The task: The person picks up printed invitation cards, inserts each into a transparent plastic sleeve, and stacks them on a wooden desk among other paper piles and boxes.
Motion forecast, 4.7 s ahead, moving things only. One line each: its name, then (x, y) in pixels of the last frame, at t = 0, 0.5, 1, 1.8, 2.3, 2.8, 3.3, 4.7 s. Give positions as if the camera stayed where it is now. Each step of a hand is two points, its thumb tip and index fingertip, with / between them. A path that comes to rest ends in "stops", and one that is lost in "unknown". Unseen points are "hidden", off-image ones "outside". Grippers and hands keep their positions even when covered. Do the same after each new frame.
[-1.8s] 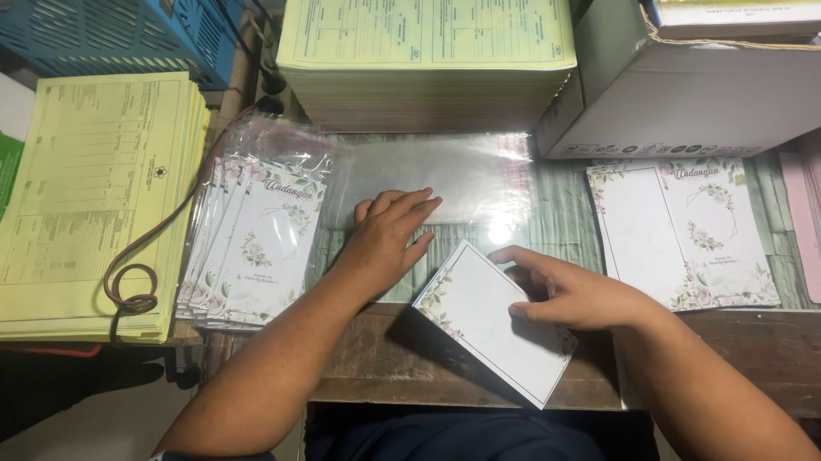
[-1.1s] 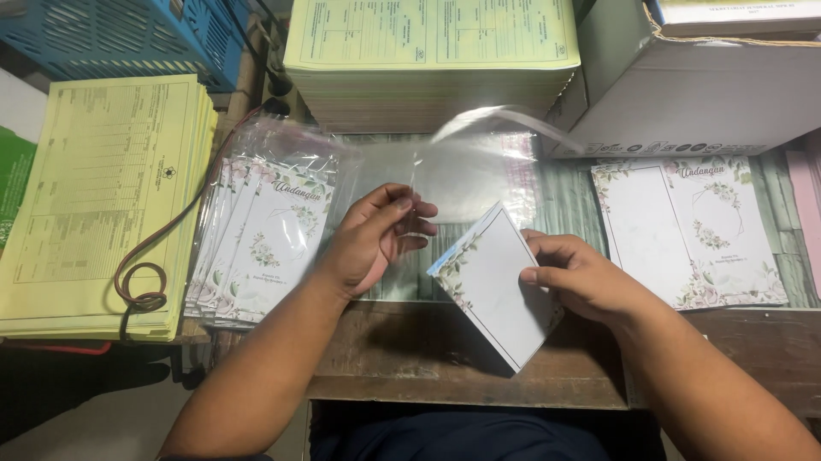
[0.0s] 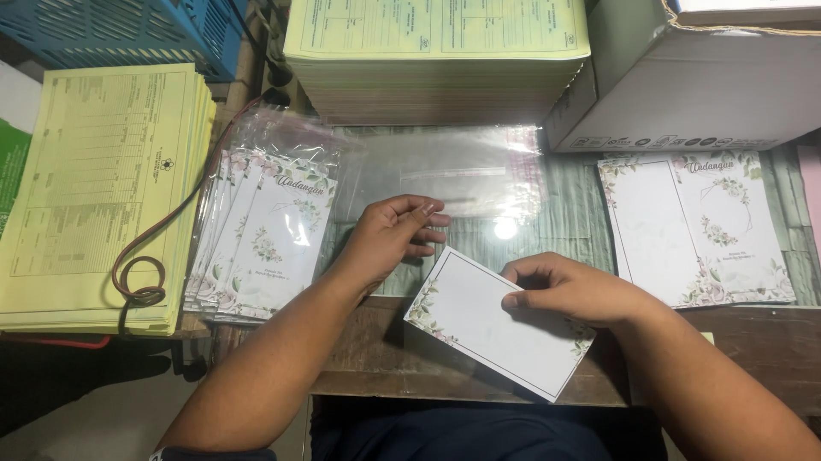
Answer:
floral invitation card: (499, 324) (546, 209) (603, 161) (518, 215) (478, 264) (477, 255) (431, 306) (484, 256)
clear plastic sleeve: (459, 262) (452, 279) (453, 298) (422, 340) (423, 328) (424, 312) (442, 296) (486, 239)
left hand: (432, 203)/(442, 204) (433, 213)/(440, 209) (452, 241)/(459, 235) (450, 248)/(457, 236) (447, 247)/(453, 235) (450, 259)/(455, 233) (446, 262)/(451, 237) (446, 239)/(449, 229)
right hand: (505, 310)/(504, 318) (573, 229)/(567, 202) (588, 197)/(596, 196) (543, 236)/(550, 197) (530, 251)/(529, 207) (537, 238)/(535, 201) (513, 279)/(495, 257) (525, 249)/(520, 215)

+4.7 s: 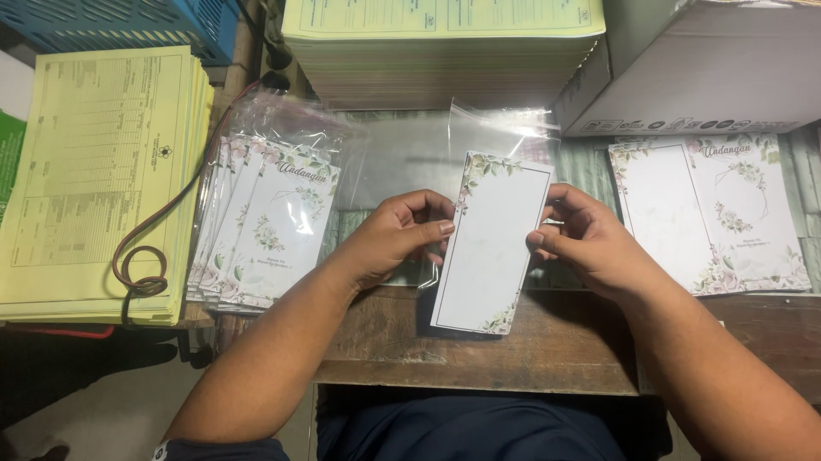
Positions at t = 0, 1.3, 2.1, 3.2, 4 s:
floral invitation card: (491, 243) (547, 242) (523, 250) (279, 215) (280, 222)
clear plastic sleeve: (493, 227) (558, 229) (537, 232) (283, 201) (284, 207)
left hand: (451, 226)/(455, 216) (468, 256)/(470, 223) (461, 253)/(455, 249) (332, 233)/(309, 213) (453, 247)/(441, 244)
right hand: (532, 237)/(528, 201) (667, 238)/(610, 221) (674, 160)/(614, 146) (593, 216)/(546, 202) (608, 217)/(643, 208)

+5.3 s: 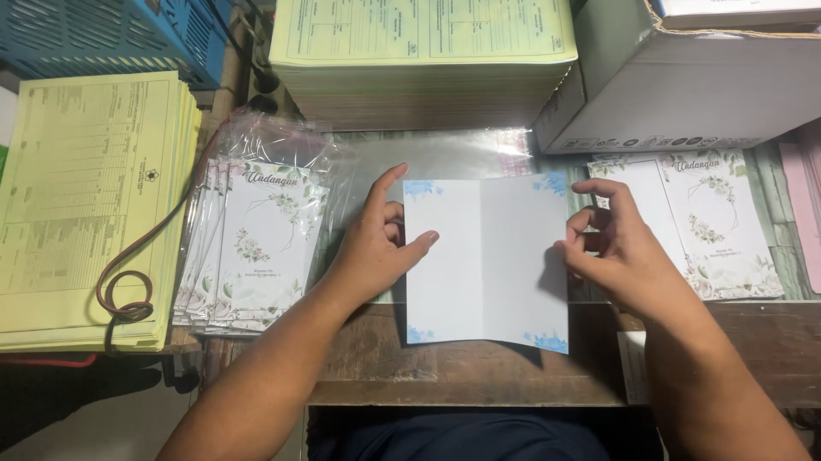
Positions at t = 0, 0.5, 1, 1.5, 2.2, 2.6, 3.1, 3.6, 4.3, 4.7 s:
floral invitation card: (485, 261) (489, 271) (479, 274) (457, 274) stops
left hand: (433, 238)/(406, 165) (444, 289)/(447, 241) (441, 287)/(444, 242) (435, 272)/(439, 229) (435, 275)/(435, 229) (433, 278)/(434, 226) (446, 298)/(433, 223) (441, 295)/(436, 225) (443, 294)/(438, 222) (445, 297)/(445, 221)
right hand: (565, 249)/(574, 193) (551, 254)/(557, 216) (503, 271)/(486, 249) (469, 314)/(454, 271) (468, 297)/(458, 236) (470, 290)/(478, 221) (520, 381)/(511, 341) (485, 275)/(483, 224) (493, 332)/(490, 318) (501, 282)/(504, 210)

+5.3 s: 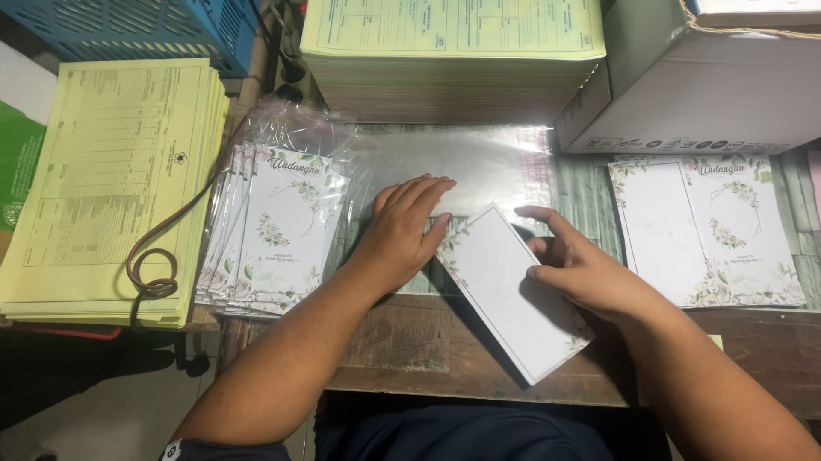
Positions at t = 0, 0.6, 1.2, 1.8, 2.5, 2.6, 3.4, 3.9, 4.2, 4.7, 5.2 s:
floral invitation card: (513, 295) (536, 322) (533, 306) (535, 298) (612, 272) (605, 280) (577, 331) (572, 354) (566, 363) (568, 365) (546, 200)
clear plastic sleeve: (452, 170) (454, 174) (456, 177) (442, 184) (461, 228) (461, 229) (468, 274) (456, 275) (450, 282) (444, 274) (442, 280)
left hand: (448, 218)/(453, 185) (445, 220)/(447, 215) (431, 200)/(441, 186) (414, 187)/(424, 185) (438, 230)/(445, 211) (439, 234)/(443, 213) (436, 205)/(441, 185) (433, 203)/(429, 196) (435, 200)/(412, 196) (429, 195)/(428, 191) (440, 215)/(442, 199)
right hand: (535, 276)/(521, 217) (541, 288)/(508, 264) (547, 281)/(510, 225) (538, 270)/(507, 221) (564, 265)/(515, 271) (545, 248)/(497, 256) (536, 279)/(491, 299) (518, 311)/(496, 306) (513, 319)/(487, 310) (523, 338)/(519, 340) (580, 219)/(585, 184)

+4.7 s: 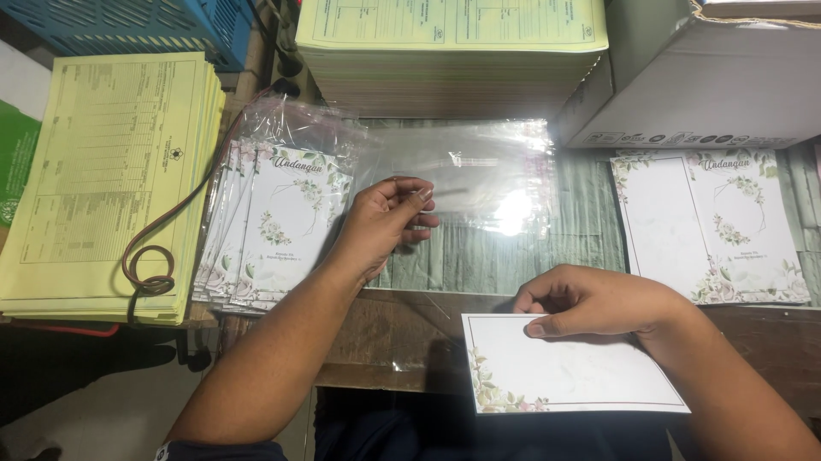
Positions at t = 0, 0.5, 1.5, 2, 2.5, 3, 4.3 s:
floral invitation card: (568, 364) (547, 196) (569, 179) (551, 192) (535, 202) (516, 227) (461, 278)
clear plastic sleeve: (443, 271) (441, 277) (439, 306) (435, 314) (427, 314) (422, 303) (435, 303)
left hand: (428, 191)/(427, 187) (439, 212)/(441, 196) (453, 242)/(458, 217) (457, 242)/(461, 223) (456, 255)/(458, 240) (456, 256)/(460, 241) (454, 258)/(458, 234)
right hand: (523, 336)/(519, 338) (582, 216)/(586, 180) (588, 203)/(612, 164) (573, 213)/(595, 170) (561, 218)/(586, 173) (568, 212)/(580, 177) (539, 250)/(526, 228)

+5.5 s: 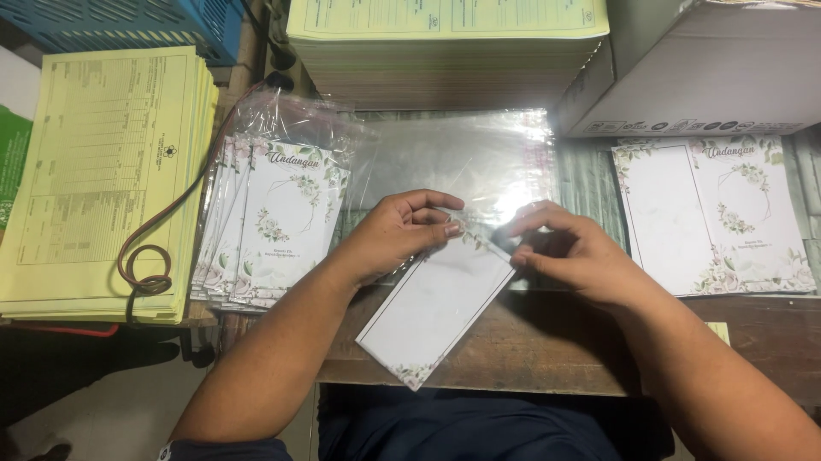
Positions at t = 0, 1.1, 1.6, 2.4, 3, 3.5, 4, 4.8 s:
floral invitation card: (436, 301) (432, 236) (312, 181) (292, 216) (290, 222) stops
clear plastic sleeve: (449, 282) (444, 219) (313, 152) (296, 199) (296, 206) stops
floral invitation card: (711, 216) (711, 216) (711, 216) (711, 216) (711, 216) (715, 217) (647, 239) (532, 214)
left hand: (451, 232)/(455, 206) (421, 221)/(416, 208) (285, 170)/(281, 189) (357, 238)/(316, 220) (483, 252)/(487, 230) (499, 261)/(501, 254) (501, 254)/(500, 207) (458, 202)/(439, 146)
right hand: (511, 268)/(500, 238) (578, 194)/(576, 155) (565, 201)/(562, 167) (536, 228)/(523, 209) (570, 229)/(579, 212) (633, 218)/(646, 212) (649, 239)/(642, 217) (610, 203)/(620, 163)

